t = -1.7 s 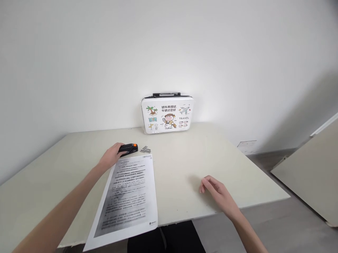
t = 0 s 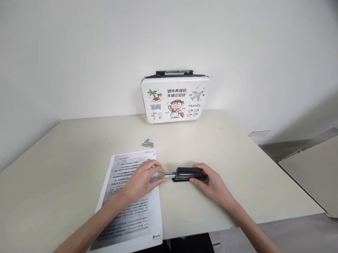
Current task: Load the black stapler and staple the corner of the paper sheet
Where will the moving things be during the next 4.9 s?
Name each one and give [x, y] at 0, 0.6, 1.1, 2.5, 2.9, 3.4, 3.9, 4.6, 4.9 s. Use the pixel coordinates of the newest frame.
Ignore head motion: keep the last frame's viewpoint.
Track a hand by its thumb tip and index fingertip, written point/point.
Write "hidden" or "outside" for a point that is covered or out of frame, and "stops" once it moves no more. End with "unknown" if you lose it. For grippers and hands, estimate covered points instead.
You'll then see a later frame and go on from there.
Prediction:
printed paper sheet: [132, 200] [132, 200] [132, 200] [132, 200] [132, 200] [132, 200] [130, 204] [149, 228] [149, 228]
silver staple strip: hidden [143, 146] [162, 164] [172, 178] hidden hidden hidden hidden hidden
left hand: [166, 178]/[165, 173] [146, 145]/[144, 147] [161, 165]/[165, 164] [171, 182]/[172, 180] [181, 182]/[177, 176] [182, 184]/[175, 174] [147, 152]/[146, 152] [160, 174]/[157, 172] [164, 201]/[169, 189]

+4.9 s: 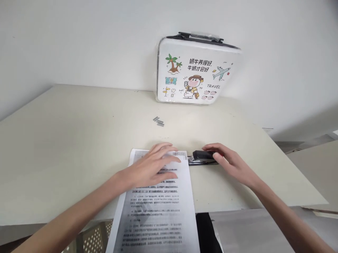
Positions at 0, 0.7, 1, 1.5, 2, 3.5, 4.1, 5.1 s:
black stapler with orange button: [204, 157] [196, 160] [195, 161] [193, 162] hidden [229, 161] [251, 152] [238, 151]
printed paper sheet: [157, 202] [163, 206] [164, 207] [164, 208] [164, 208] [155, 193] [197, 180] [239, 147]
left hand: [177, 177]/[182, 166] [187, 189]/[194, 171] [188, 188]/[194, 170] [188, 188]/[194, 170] [188, 188]/[194, 170] [139, 179]/[150, 153] [174, 175]/[180, 146] [163, 135]/[164, 138]
right hand: [213, 153]/[205, 149] [186, 143]/[180, 144] [184, 143]/[180, 146] [182, 146]/[179, 148] [183, 146]/[179, 147] [232, 167]/[230, 161] [258, 159]/[247, 155] [243, 155]/[238, 151]

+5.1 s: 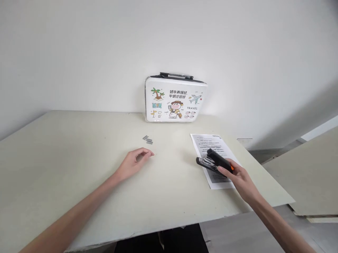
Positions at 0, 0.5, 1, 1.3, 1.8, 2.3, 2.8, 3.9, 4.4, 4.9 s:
black stapler with orange button: [215, 162] [163, 156] [162, 158] [162, 158] [163, 158] [161, 160] [163, 157] [168, 153] [173, 145] [165, 135]
silver staple strip: hidden hidden hidden hidden hidden [151, 157] hidden [143, 161] hidden hidden
left hand: [152, 153]/[154, 156] [140, 146]/[142, 150] [139, 144]/[141, 148] [128, 140]/[131, 143] [133, 140]/[138, 144] [139, 148]/[149, 150] [145, 148]/[151, 150] [152, 158]/[156, 148] [138, 149]/[139, 148] [135, 147]/[134, 148]
right hand: [219, 166]/[216, 163] [165, 159]/[165, 154] [174, 148]/[168, 147] [173, 148]/[168, 148] [165, 160]/[166, 155] [166, 163]/[158, 165] [170, 161]/[161, 162] [176, 156]/[170, 153] [172, 150]/[176, 146] [162, 138]/[167, 135]

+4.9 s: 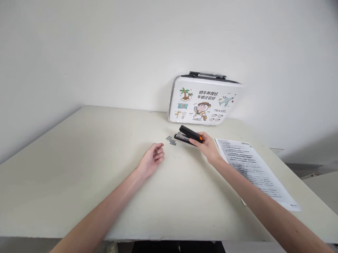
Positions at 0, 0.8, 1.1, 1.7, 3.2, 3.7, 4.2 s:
black stapler with orange button: [189, 136] [169, 128] [168, 129] [168, 124] stops
silver staple strip: hidden hidden [160, 155] hidden hidden hidden [281, 162]
left hand: [163, 145]/[162, 146] [161, 143]/[160, 146] [155, 139]/[161, 141] [146, 136]/[151, 136] [167, 142]/[163, 142] [220, 170]/[217, 159] [177, 158]/[176, 158]
right hand: [189, 139]/[193, 136] [169, 131]/[172, 127] [171, 132]/[171, 127] [162, 140]/[159, 139] [248, 189]/[241, 189] [253, 168]/[244, 169] [301, 160]/[288, 161]

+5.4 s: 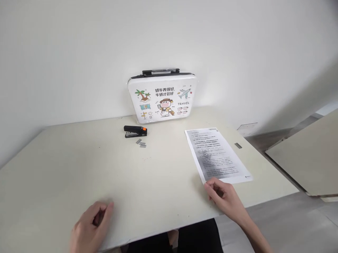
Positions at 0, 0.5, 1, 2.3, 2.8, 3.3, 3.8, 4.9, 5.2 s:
black stapler with orange button: [136, 131] [136, 131] [136, 131] [136, 131] [136, 131] [137, 131] [137, 131] [201, 180] [197, 181]
printed paper sheet: [215, 154] [215, 154] [215, 154] [130, 198] stops
left hand: [112, 207]/[104, 221] [111, 205]/[105, 221] [109, 211]/[102, 229] [107, 217]/[111, 192] [130, 167]/[131, 154] [135, 133]/[136, 126] [139, 132]/[136, 128] [198, 186]/[199, 179] [197, 190]/[194, 178]
right hand: [206, 184]/[210, 195] [204, 190]/[210, 199] [217, 187]/[213, 184] [207, 185]/[203, 174] [204, 185]/[203, 174] [205, 184]/[203, 174] [205, 184]/[202, 174] [221, 175]/[209, 173] [216, 176]/[206, 176]

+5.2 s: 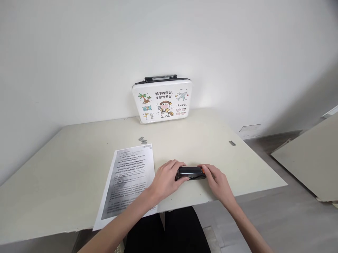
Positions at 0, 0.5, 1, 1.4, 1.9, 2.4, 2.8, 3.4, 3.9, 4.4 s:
black stapler with orange button: [190, 173] [189, 173] [189, 174] [189, 174] [190, 174] [190, 173] [190, 173] [190, 173] [189, 178] [188, 180]
silver staple strip: [144, 143] [144, 143] [143, 143] [147, 142] [168, 174] [169, 176] [170, 176] [170, 178] hidden hidden
left hand: [187, 178]/[186, 169] [174, 179]/[172, 177] [141, 145]/[144, 144] [147, 142]/[147, 144] [167, 175]/[170, 173] [169, 178]/[171, 177] [169, 177]/[170, 177] [167, 181]/[168, 179] [181, 184]/[178, 178] [165, 168]/[163, 165]
right hand: [204, 167]/[198, 168] [203, 169]/[197, 168] [202, 169]/[197, 168] [202, 170]/[197, 168] [203, 169]/[197, 168] [203, 169]/[197, 168] [203, 169]/[197, 168] [200, 172]/[196, 167] [197, 177]/[193, 169] [196, 180]/[193, 174]

